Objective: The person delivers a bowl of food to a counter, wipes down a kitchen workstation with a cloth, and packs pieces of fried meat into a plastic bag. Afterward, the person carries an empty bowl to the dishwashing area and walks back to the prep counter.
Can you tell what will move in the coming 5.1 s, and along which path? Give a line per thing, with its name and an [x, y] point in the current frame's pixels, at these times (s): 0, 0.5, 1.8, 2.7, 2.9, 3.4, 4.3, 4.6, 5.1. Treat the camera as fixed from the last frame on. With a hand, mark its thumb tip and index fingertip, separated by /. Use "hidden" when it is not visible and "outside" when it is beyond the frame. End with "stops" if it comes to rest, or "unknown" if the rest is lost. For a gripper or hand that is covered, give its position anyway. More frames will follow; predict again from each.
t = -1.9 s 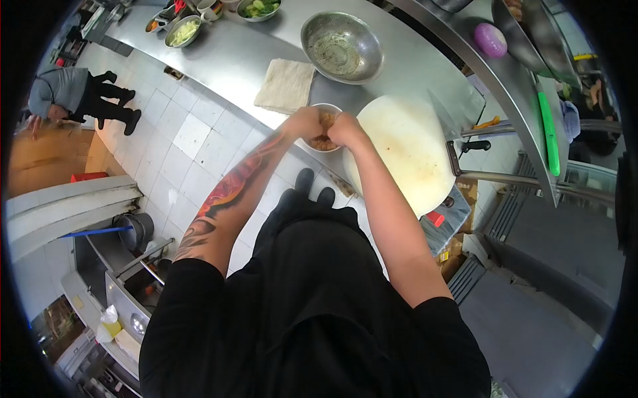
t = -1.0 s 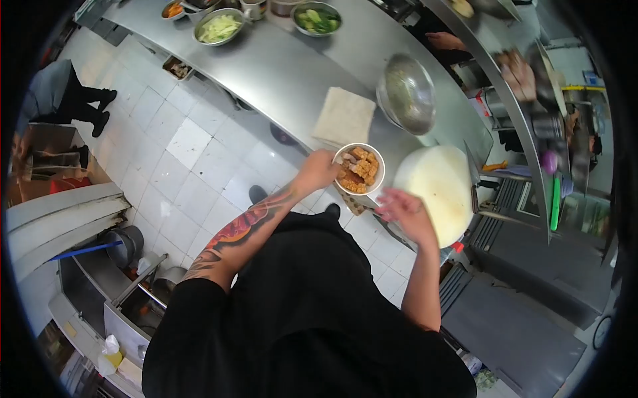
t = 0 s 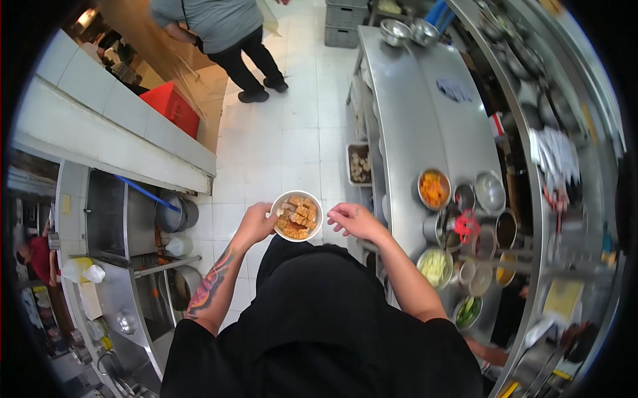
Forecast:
white paper bowl of fried meat: [296, 216] [300, 32] [207, 3] outside outside outside outside outside outside
left hand: [276, 212]/[280, 211] [288, 73]/[292, 77] [214, 38]/[217, 43] [249, 3]/[249, 7] outside outside outside outside outside
right hand: [332, 211]/[331, 214] [323, 91]/[326, 94] [251, 31]/[252, 33] outside outside outside outside outside outside

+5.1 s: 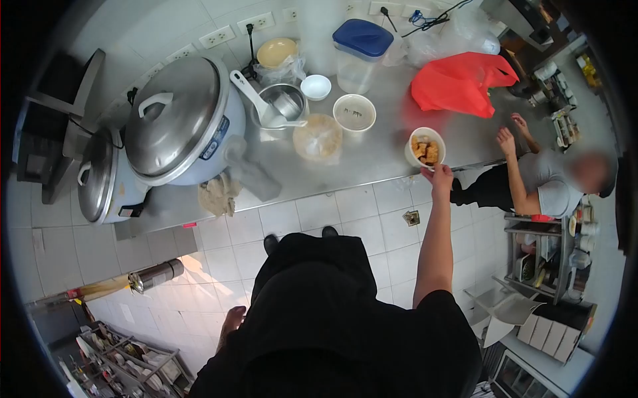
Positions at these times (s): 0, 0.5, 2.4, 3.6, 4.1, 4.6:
white paper bowl of fried meat: [426, 148] [439, 163] [439, 163] hidden hidden hidden
right hand: [436, 159]/[435, 162] [321, 184]/[322, 182] [119, 263]/[116, 256] unknown

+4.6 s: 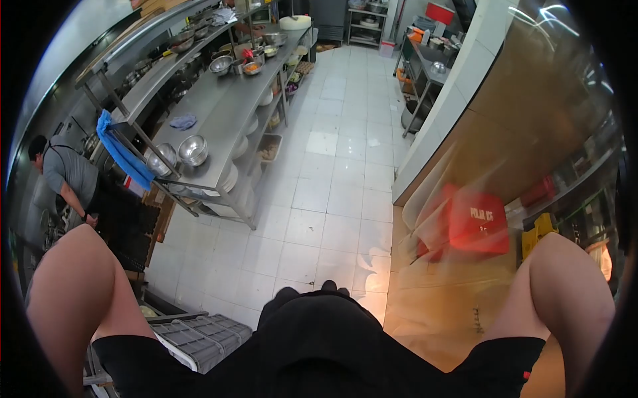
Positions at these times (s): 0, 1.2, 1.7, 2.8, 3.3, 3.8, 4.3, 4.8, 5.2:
blue-grey wiping cloth: [182, 121] [182, 121] [182, 121] [182, 121] [222, 105] [200, 113] [265, 94] [223, 122] [227, 131]

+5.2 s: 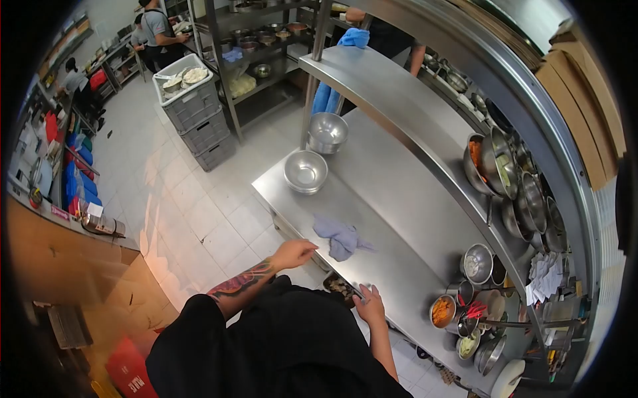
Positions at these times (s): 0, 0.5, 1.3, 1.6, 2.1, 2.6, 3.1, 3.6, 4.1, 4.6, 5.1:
blue-grey wiping cloth: [339, 238] [339, 238] [339, 238] [346, 249] [411, 255] [399, 275] [392, 259] [413, 242] [325, 264] [405, 348] [334, 257]
left hand: [311, 252]/[316, 247] [224, 278]/[226, 277] [344, 234]/[356, 221] [347, 249]/[352, 239] [410, 266]/[426, 247] [211, 321]/[205, 314] [250, 337]/[248, 331] [225, 331]/[223, 326] [264, 327]/[263, 322] [229, 315]/[229, 312] [218, 294]/[219, 291]
right hand: [355, 295]/[362, 284] [340, 296]/[358, 277] [344, 302]/[356, 285] [368, 329]/[373, 320] [392, 340]/[393, 334] [391, 311]/[404, 295] [404, 262]/[403, 254] [417, 243]/[421, 239] [341, 279]/[335, 271] [400, 351]/[407, 345] [331, 279]/[328, 264]

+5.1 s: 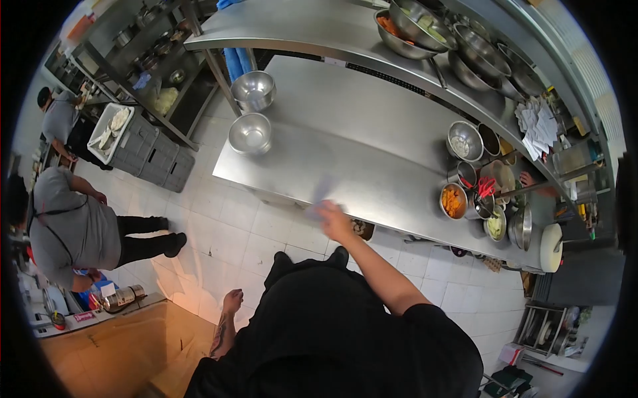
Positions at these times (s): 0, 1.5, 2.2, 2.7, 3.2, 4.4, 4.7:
blue-grey wiping cloth: [321, 198] [382, 202] [345, 136] [314, 167] [323, 168] [323, 168] hidden
left hand: [241, 290]/[241, 287] [380, 221]/[394, 214] [348, 144]/[356, 132] [320, 175]/[318, 161] [243, 276]/[235, 264] [178, 321]/[180, 324] [178, 307]/[182, 308]
right hand: [327, 220]/[317, 207] [404, 230]/[407, 221] [318, 352]/[317, 351] [372, 340]/[373, 337] [347, 349]/[346, 348] [271, 238]/[270, 231] [214, 198]/[215, 194]

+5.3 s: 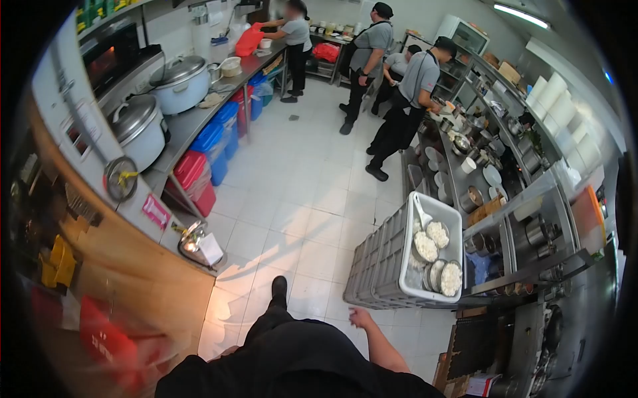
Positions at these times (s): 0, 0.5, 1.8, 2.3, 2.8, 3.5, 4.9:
clear plastic bag: hidden hidden [239, 29] [239, 29] [239, 29] [244, 30] [256, 17]
left hand: [245, 343]/[243, 343] [260, 198]/[257, 198] [247, 137]/[243, 135] [235, 96]/[231, 94] [253, 47]/[251, 47] [244, 22]/[243, 23] [254, 17]/[255, 17]
right hand: [349, 317]/[348, 306] [355, 305]/[357, 300] [346, 162]/[347, 166] [338, 141]/[338, 144] [328, 78]/[328, 80] [315, 90]/[315, 92] [307, 73]/[308, 76]

